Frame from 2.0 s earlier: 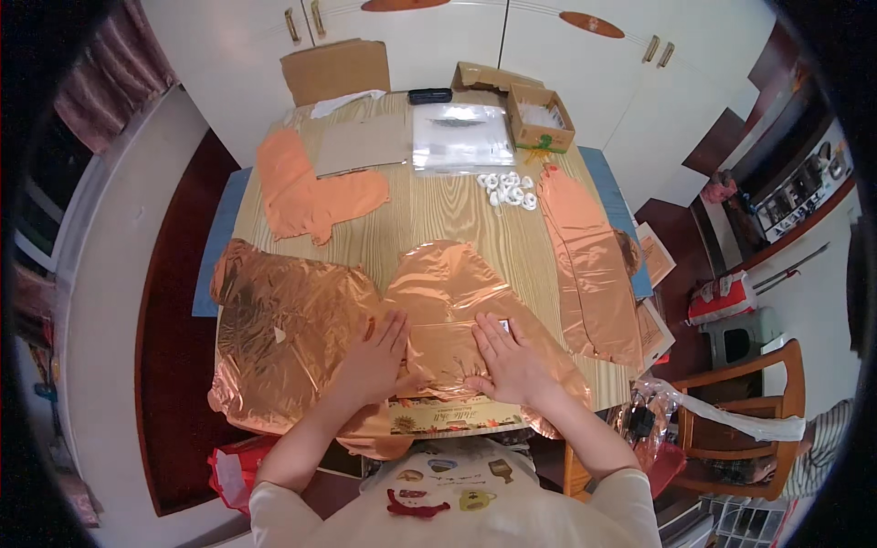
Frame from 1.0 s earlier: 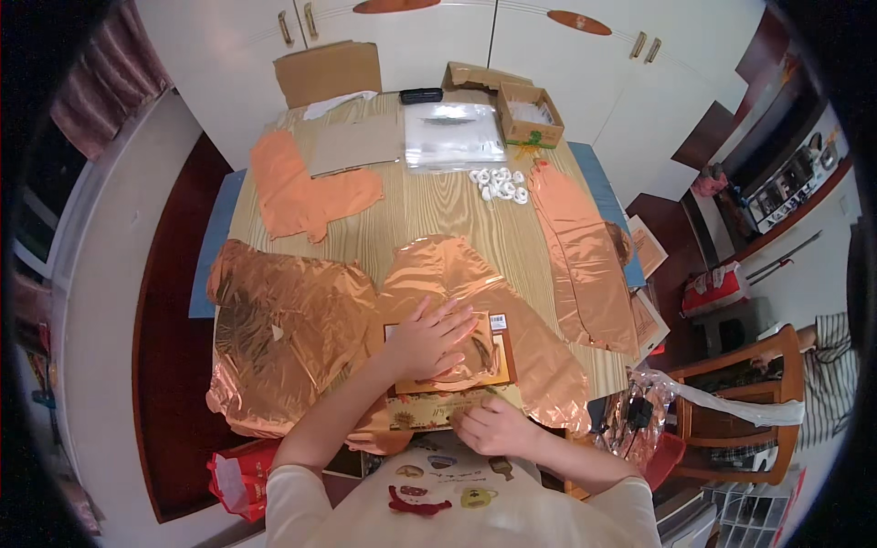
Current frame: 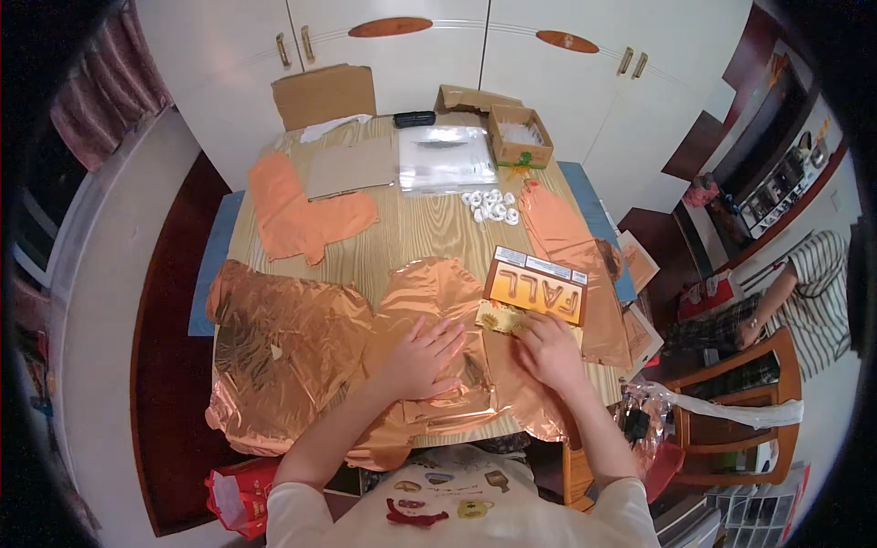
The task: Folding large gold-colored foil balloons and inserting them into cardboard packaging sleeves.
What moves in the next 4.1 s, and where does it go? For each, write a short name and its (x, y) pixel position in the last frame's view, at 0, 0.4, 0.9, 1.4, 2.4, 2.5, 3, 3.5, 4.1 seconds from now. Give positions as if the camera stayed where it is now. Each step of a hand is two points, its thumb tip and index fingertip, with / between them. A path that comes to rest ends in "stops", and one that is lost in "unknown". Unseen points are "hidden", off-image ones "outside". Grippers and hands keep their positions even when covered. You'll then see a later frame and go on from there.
folded gold foil balloon: (447, 375) (450, 375) (446, 381) (447, 386) (395, 391) (356, 378) (322, 382) (341, 380) (343, 381)
printed FALL cardboard card: (533, 297) (535, 299) (535, 299) (535, 299) (535, 294) (536, 294) (538, 283) (547, 266) (523, 264)
left hand: (458, 382)/(461, 334) (460, 383)/(456, 330) (416, 382)/(399, 330) (468, 443)/(458, 386) (365, 418)/(374, 397) (337, 408)/(344, 387) (296, 403)/(311, 387) (317, 398)/(333, 380) (315, 396)/(331, 379)
right hand: (522, 346)/(521, 330) (472, 370)/(467, 341) (472, 369)/(466, 341) (472, 372)/(465, 345) (528, 340)/(516, 305) (528, 337)/(512, 310) (534, 320)/(521, 291) (542, 305)/(540, 266) (570, 287)/(560, 253)

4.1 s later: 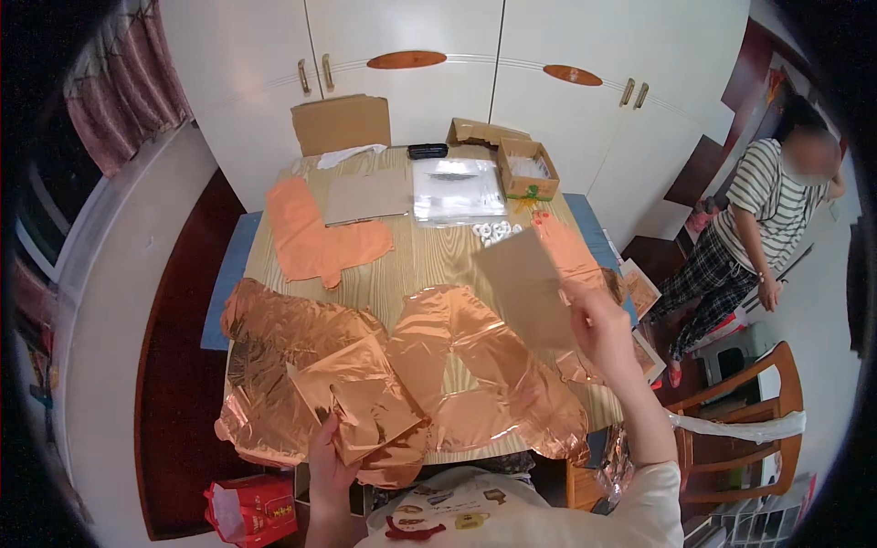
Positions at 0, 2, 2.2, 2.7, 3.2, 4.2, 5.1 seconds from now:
folded gold foil balloon: (358, 399) (448, 388) (446, 390) (443, 391) (444, 388) (442, 387) (456, 416)
printed FALL cardboard card: (532, 290) (449, 386) (448, 388) (447, 388) (449, 386) (447, 384) (457, 416)
left hand: (329, 411)/(345, 397) (444, 433)/(431, 363) (428, 435)/(421, 363) (393, 387)/(390, 369) (396, 367)/(388, 363) (426, 408)/(423, 387) (432, 434)/(430, 404)
right hand: (575, 312)/(566, 280) (466, 412)/(458, 347) (479, 421)/(460, 348) stops

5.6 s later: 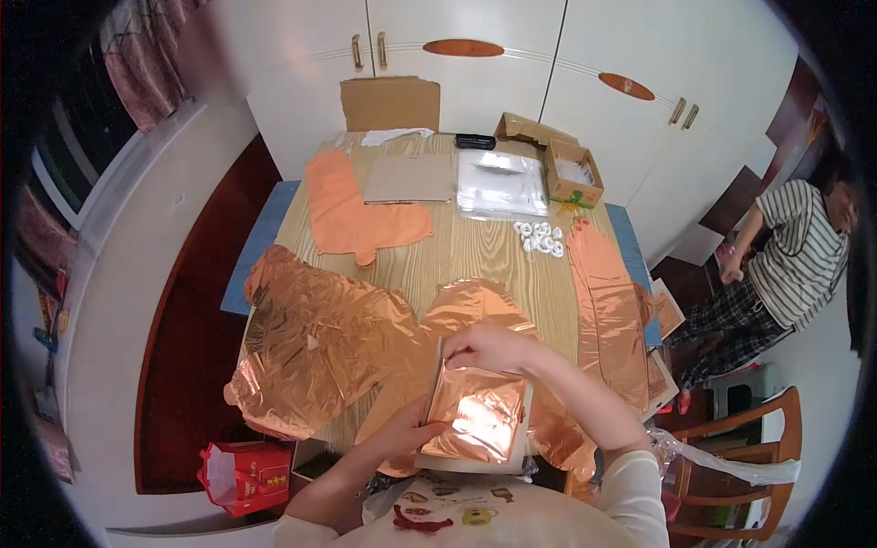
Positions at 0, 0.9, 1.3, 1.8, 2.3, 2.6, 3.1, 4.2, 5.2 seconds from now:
folded gold foil balloon: (477, 412) (439, 394) (403, 386) (394, 372) (395, 406) (422, 413) (425, 401) (419, 384) (430, 380)
printed FALL cardboard card: (478, 410) (445, 392) (406, 383) (398, 371) (401, 404) (425, 412) (429, 400) (422, 384) (432, 379)
clear plastic bag: hidden hidden (498, 187) (480, 182) (494, 355) (498, 352) (505, 357) (503, 364) (500, 368)
left hand: (445, 428)/(450, 403) (408, 411)/(410, 404) (373, 408)/(370, 392) (368, 392)/(367, 382) (371, 427)/(370, 415) (396, 430)/(397, 422) (401, 419)/(402, 410) (394, 407)/(392, 401) (418, 410)/(413, 396)
right hand: (451, 364)/(447, 359) (473, 256)/(474, 250) (479, 196)/(487, 181) (469, 186)/(476, 187) (486, 365)/(491, 360) (482, 363)/(491, 358) (483, 362)/(489, 357) (487, 381)/(483, 363) (479, 380)/(485, 372)

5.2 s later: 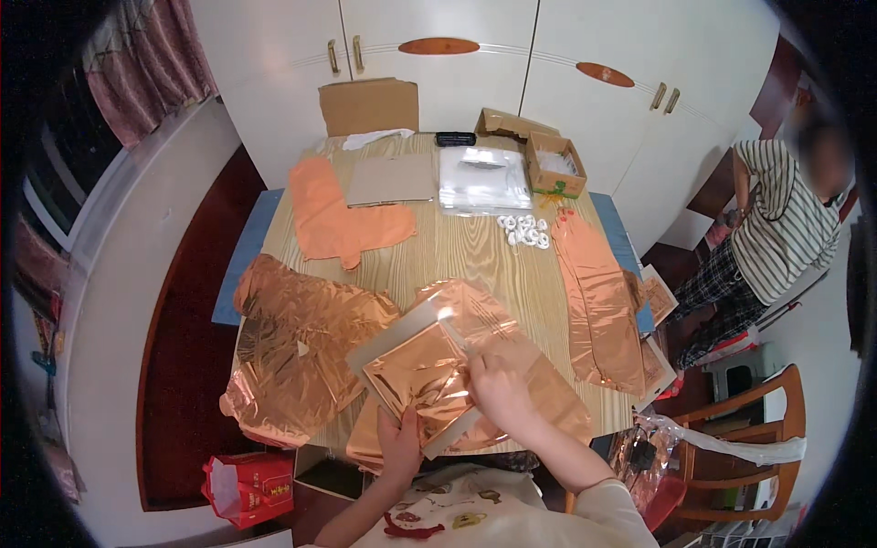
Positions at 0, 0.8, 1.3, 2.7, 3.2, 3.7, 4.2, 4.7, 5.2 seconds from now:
folded gold foil balloon: (422, 379) (442, 383) (440, 378) (453, 381) (458, 375) (457, 382) (454, 382) (462, 376) (471, 371)
printed FALL cardboard card: (423, 378) (441, 380) (441, 375) (453, 383) (457, 372) (457, 382) (460, 376) (464, 374) (471, 370)
clear plastic bag: (491, 363) (484, 368) (479, 364) (466, 386) (468, 379) (466, 387) (463, 385) (467, 381) (473, 377)
left hand: (412, 409)/(406, 396) (430, 412)/(421, 398) (430, 408)/(422, 399) (438, 420)/(445, 412) (443, 416)/(447, 407) (436, 419)/(444, 414) (438, 414)/(438, 399) (443, 416)/(450, 411) (446, 415)/(450, 417)
right hand: (471, 377)/(477, 368) (465, 356)/(472, 346) (462, 360)/(466, 354) (469, 392)/(468, 382) (469, 400)/(464, 383) (471, 407)/(466, 395) (463, 419)/(457, 404) (469, 416)/(468, 404) (471, 420)/(468, 400)

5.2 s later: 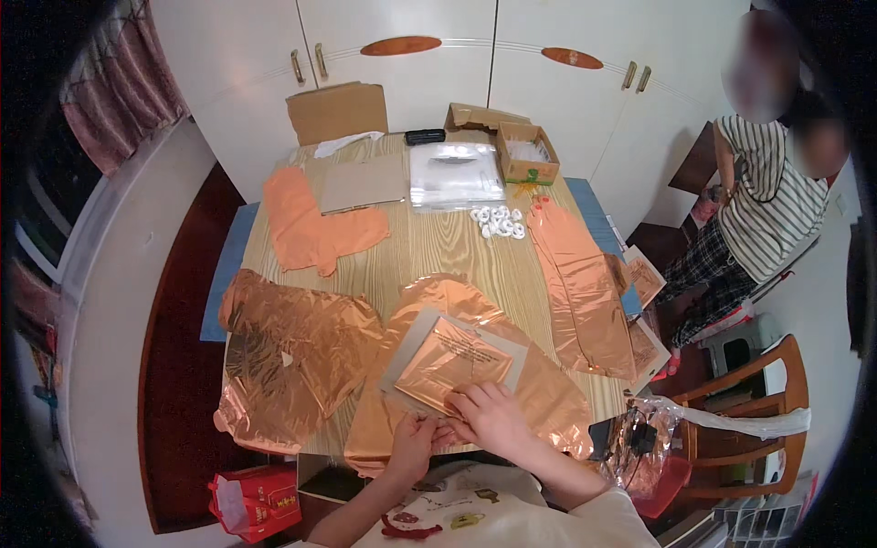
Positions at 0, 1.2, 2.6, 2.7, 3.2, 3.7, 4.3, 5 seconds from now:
left hand: (433, 414)/(437, 416) (440, 422)/(449, 424) (455, 436)/(448, 416) stops
right hand: (457, 417)/(452, 398) (453, 407)/(448, 382) (480, 315)/(481, 302) (474, 306)/(474, 300) (466, 301)/(463, 304) (471, 308)/(461, 305) (466, 302)/(473, 311) (483, 296)/(482, 294)

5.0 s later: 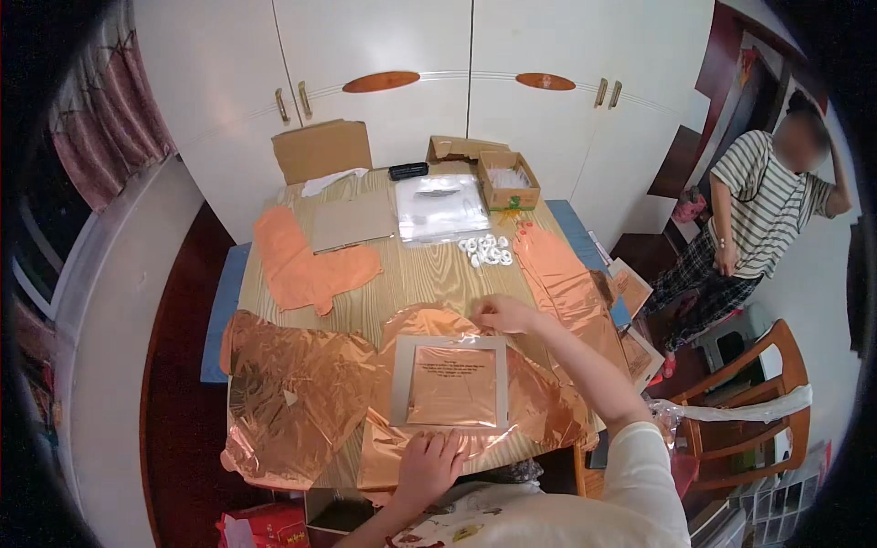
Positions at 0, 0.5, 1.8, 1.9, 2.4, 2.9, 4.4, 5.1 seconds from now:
folded gold foil balloon: (452, 386) (449, 384) (448, 380) (449, 381) (447, 373) (448, 376) (443, 378) (429, 403)
printed FALL cardboard card: (449, 382) (446, 382) (444, 377) (444, 376) (443, 371) (442, 374) (442, 367) (425, 392)
clear plastic bag: (452, 389) (448, 388) (445, 388) (445, 387) (444, 381) (443, 385) (448, 397) (435, 415)
small white ribbon roll: hidden hidden hidden hidden hidden hidden (476, 263) (440, 395)
left hand: (461, 457)/(457, 433) (462, 458)/(456, 430) (438, 442)/(433, 420) (425, 428)/(425, 407) (417, 424)/(420, 403) (450, 389)/(445, 351) (394, 381)/(396, 367) (402, 400)/(404, 390)
right hand: (476, 324)/(475, 322) (470, 435)/(457, 417) (474, 421)/(470, 405) (480, 424)/(473, 408) (490, 426)/(473, 412) (487, 425)/(472, 412) (474, 268)/(484, 268) (459, 396)/(456, 390)

